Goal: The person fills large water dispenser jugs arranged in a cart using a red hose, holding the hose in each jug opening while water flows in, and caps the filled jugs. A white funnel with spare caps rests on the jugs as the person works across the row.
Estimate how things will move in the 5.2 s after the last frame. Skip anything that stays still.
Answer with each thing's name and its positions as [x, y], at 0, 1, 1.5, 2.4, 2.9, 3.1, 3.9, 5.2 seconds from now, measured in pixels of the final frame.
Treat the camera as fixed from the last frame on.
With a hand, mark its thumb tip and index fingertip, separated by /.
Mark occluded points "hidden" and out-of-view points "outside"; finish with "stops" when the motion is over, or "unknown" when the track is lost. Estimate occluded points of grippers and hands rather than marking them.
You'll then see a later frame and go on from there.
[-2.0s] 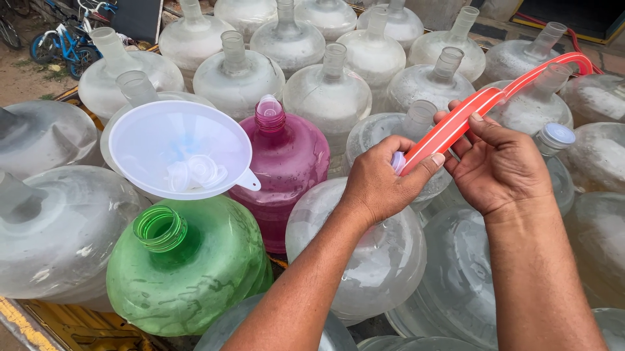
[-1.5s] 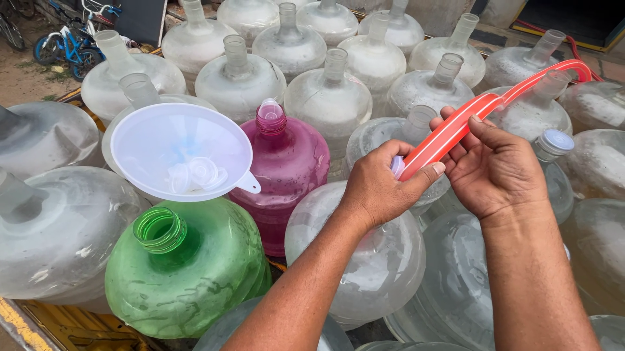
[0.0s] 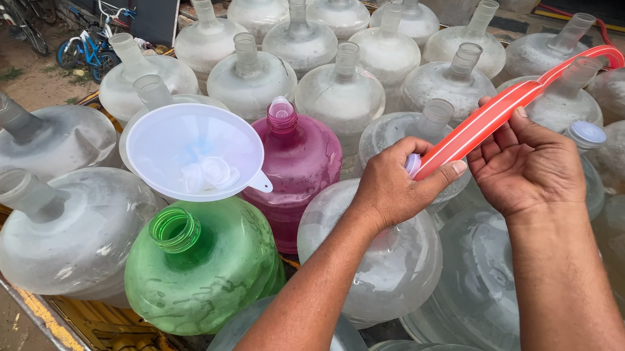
red hose with white stripes: [503, 104] [510, 106] [504, 103] [507, 104] [511, 104] [511, 102] [514, 103] [467, 113]
pale lavender jug cap: [413, 165] [402, 150] [402, 150] [410, 159] [411, 161] [409, 162] [321, 200] [323, 224]
left hand: [462, 172]/[436, 158] [420, 146]/[419, 146] [418, 137]/[416, 142] [458, 157]/[430, 153] [460, 159]/[432, 153] [457, 158]/[430, 154] [335, 190]/[335, 197] [341, 213]/[333, 213]
right hand: [521, 105]/[502, 99] [524, 110]/[508, 102] [515, 111]/[503, 92] [519, 108]/[511, 91] [516, 109]/[509, 95] [513, 111]/[506, 96] [517, 104]/[500, 97] [464, 118]/[465, 103]

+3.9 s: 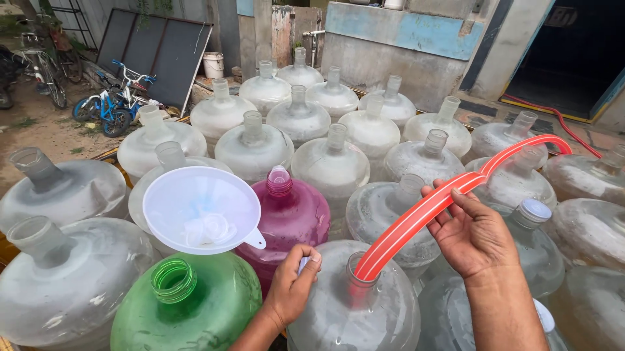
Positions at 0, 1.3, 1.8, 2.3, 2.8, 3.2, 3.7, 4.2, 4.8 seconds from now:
red hose with white stripes: [453, 188] [420, 194] [419, 184] [414, 185] [420, 182] [415, 184] [423, 185] stops
pale lavender jug cap: [304, 264] [304, 288] [300, 286] [283, 282] [277, 278] [281, 280] [355, 230] [355, 247] [359, 245]
left hand: [316, 255]/[316, 262] [321, 277]/[314, 277] [315, 276]/[309, 277] [301, 274]/[295, 272] [290, 271]/[289, 271] [293, 271]/[291, 272] [377, 228]/[360, 229] [384, 254]/[367, 230] [387, 254]/[370, 231]
right hand: [454, 190]/[444, 183] [417, 199]/[420, 186] [405, 194]/[411, 178] [407, 189]/[406, 182] [421, 184]/[413, 182] [421, 187]/[413, 186] [430, 188]/[420, 188] [429, 188]/[421, 188] [426, 189]/[414, 188]

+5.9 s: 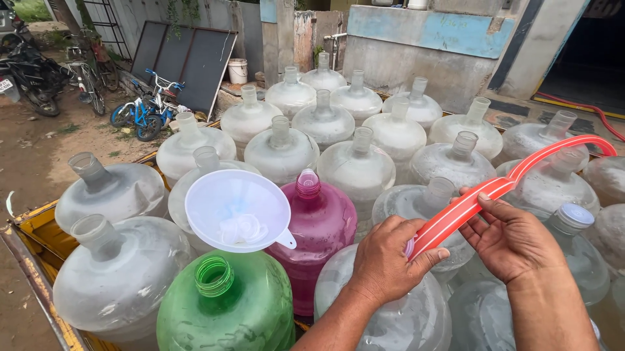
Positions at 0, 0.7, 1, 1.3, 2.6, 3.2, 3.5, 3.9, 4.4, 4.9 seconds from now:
red hose with white stripes: [478, 198] [482, 195] [490, 194] [499, 186] [515, 183] [512, 181] [514, 180] [514, 181] [480, 161] [286, 189]
pale lavender jug cap: [410, 248] [411, 249] [402, 250] [406, 252] [415, 245] [411, 241] [411, 241] [410, 240] [362, 215] [176, 239]
left hand: [450, 258]/[427, 229] [452, 260]/[430, 229] [443, 268]/[418, 236] [441, 269]/[417, 237] [445, 271]/[424, 243] [440, 267]/[422, 238] [441, 267]/[423, 238] [440, 265]/[420, 237] [386, 241]/[376, 211] [194, 262]/[203, 234]
right hand: [484, 195]/[473, 191] [482, 196]/[472, 191] [490, 191]/[483, 188] [502, 183]/[497, 178] [517, 186]/[512, 179] [517, 183]/[514, 177] [518, 184]/[517, 178] [519, 184]/[517, 178] [496, 161]/[493, 154] [308, 183]/[310, 180]

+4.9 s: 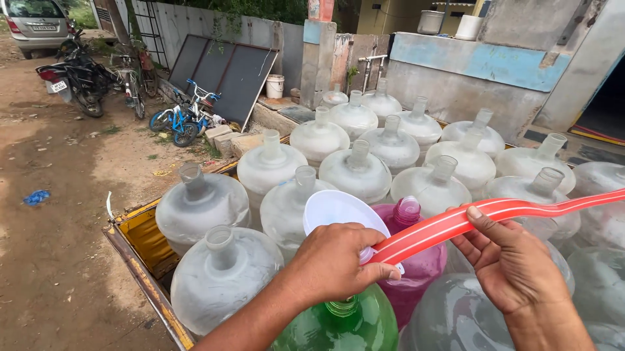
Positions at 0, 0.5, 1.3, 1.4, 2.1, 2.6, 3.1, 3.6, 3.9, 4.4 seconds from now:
red hose with white stripes: [476, 214] [485, 228] [511, 221] [511, 222] [521, 226] [529, 224] [533, 224] [519, 225] [508, 225] [508, 227]
white funnel with spare caps: [342, 214] [342, 214] [342, 214] [342, 214] [342, 214] [342, 214] [342, 214] [342, 214] [342, 214] [326, 230]
pale lavender jug cap: [366, 255] [554, 286] hidden hidden hidden [548, 297] [557, 302] [544, 304] [538, 305] [538, 305]
left hand: [399, 280]/[386, 252] [564, 300]/[534, 269] [580, 316]/[549, 296] [578, 322]/[548, 296] [539, 332]/[557, 302] [570, 304]/[523, 289] [576, 331]/[539, 287] [551, 324]/[549, 304] [562, 321]/[562, 281] [305, 272]/[327, 259]
right hand: [481, 209]/[475, 206] [423, 247]/[437, 237] [423, 248]/[426, 233] [423, 248]/[425, 233] [438, 241]/[435, 229] [439, 243]/[437, 231] [447, 244]/[442, 228] [433, 244]/[433, 230] [427, 251]/[430, 235] [421, 253]/[422, 241]

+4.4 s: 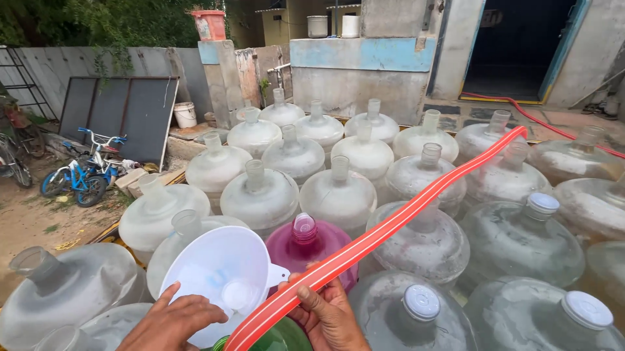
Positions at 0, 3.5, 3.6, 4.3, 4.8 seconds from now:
red hose with white stripes: [383, 230] [331, 142] [339, 155] [277, 202] [259, 207]
white funnel with spare caps: [219, 283] hidden [513, 341] stops
right hand: [304, 287]/[310, 269] [309, 79]/[300, 94] [325, 99]/[315, 110] [289, 173]/[288, 179] [280, 188]/[266, 195]

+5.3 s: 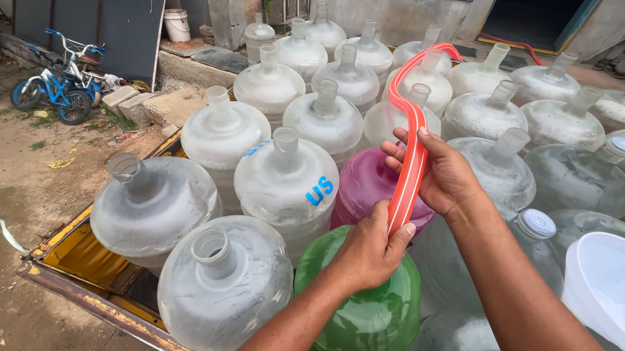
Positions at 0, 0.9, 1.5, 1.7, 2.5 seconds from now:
red hose with white stripes: [417, 144] [392, 140] [398, 157] [396, 151] [384, 159]
left hand: [411, 228]/[396, 213] [395, 206]/[392, 195] [405, 236]/[390, 213] [397, 239]/[382, 215] [393, 260]/[378, 229]
right hand: [423, 127]/[399, 132] [406, 150]/[383, 146] [403, 161]/[386, 161] [408, 157]/[388, 162] [391, 160]/[377, 164]

